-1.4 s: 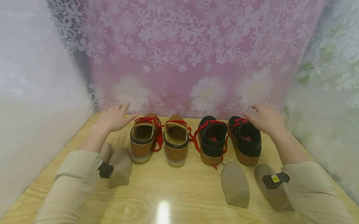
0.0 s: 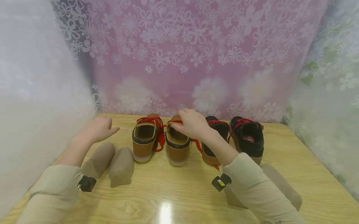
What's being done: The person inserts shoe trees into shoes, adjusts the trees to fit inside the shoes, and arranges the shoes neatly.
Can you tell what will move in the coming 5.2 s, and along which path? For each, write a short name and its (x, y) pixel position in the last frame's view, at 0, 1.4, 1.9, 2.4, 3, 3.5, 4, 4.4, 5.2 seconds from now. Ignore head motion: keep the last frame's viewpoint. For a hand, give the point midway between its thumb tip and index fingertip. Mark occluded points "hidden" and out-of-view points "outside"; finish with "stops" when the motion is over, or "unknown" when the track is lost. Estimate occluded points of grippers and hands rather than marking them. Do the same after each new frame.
left hand: (118, 130) (106, 154) (104, 162) (102, 166) (104, 166) (105, 165) (105, 167) (105, 167) (103, 160)
right hand: (178, 122) (152, 142) stops

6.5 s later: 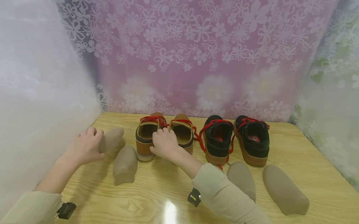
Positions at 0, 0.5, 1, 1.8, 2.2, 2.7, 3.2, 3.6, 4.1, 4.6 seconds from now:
beige shoe tree: (109, 141) (112, 136) (115, 132) (124, 132) (130, 131) (133, 136) (136, 135) (139, 135) (142, 133) (144, 131)
left hand: (107, 145) (109, 140) (111, 136) (120, 134) (126, 135) (130, 137) (133, 137) (135, 136) (139, 134) (142, 132)

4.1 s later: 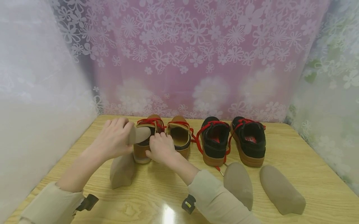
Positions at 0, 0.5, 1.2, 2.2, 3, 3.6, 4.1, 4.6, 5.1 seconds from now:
beige shoe tree: (139, 136) (141, 134) (144, 133) stops
left hand: (135, 136) (139, 134) (142, 134) (147, 134) stops

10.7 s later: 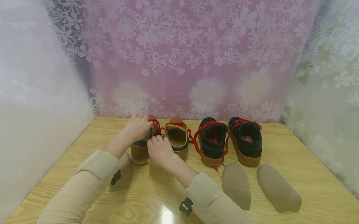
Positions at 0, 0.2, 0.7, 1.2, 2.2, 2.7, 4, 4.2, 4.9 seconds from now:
left hand: (153, 131) (153, 131) (149, 130) (149, 130) (150, 130) (148, 131) (145, 131) (143, 132) (140, 143)
right hand: (154, 151) (155, 152) (155, 151) (155, 151) (155, 151) (155, 151) (155, 150) (158, 151) (176, 147)

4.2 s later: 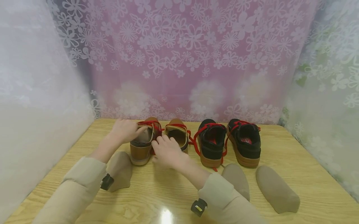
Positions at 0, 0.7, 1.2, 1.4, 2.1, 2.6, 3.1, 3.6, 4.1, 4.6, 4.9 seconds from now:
beige shoe tree: (120, 172) (120, 172) (120, 172) (120, 172) (124, 169) (123, 168) (123, 167) (123, 166) (123, 161) (120, 155) (119, 151)
left hand: (144, 133) (141, 144) (136, 154) (135, 157) (131, 174) (128, 176) (129, 175) (125, 176) (121, 166) (116, 161) (113, 157)
right hand: (159, 152) (176, 147) (185, 149) stops

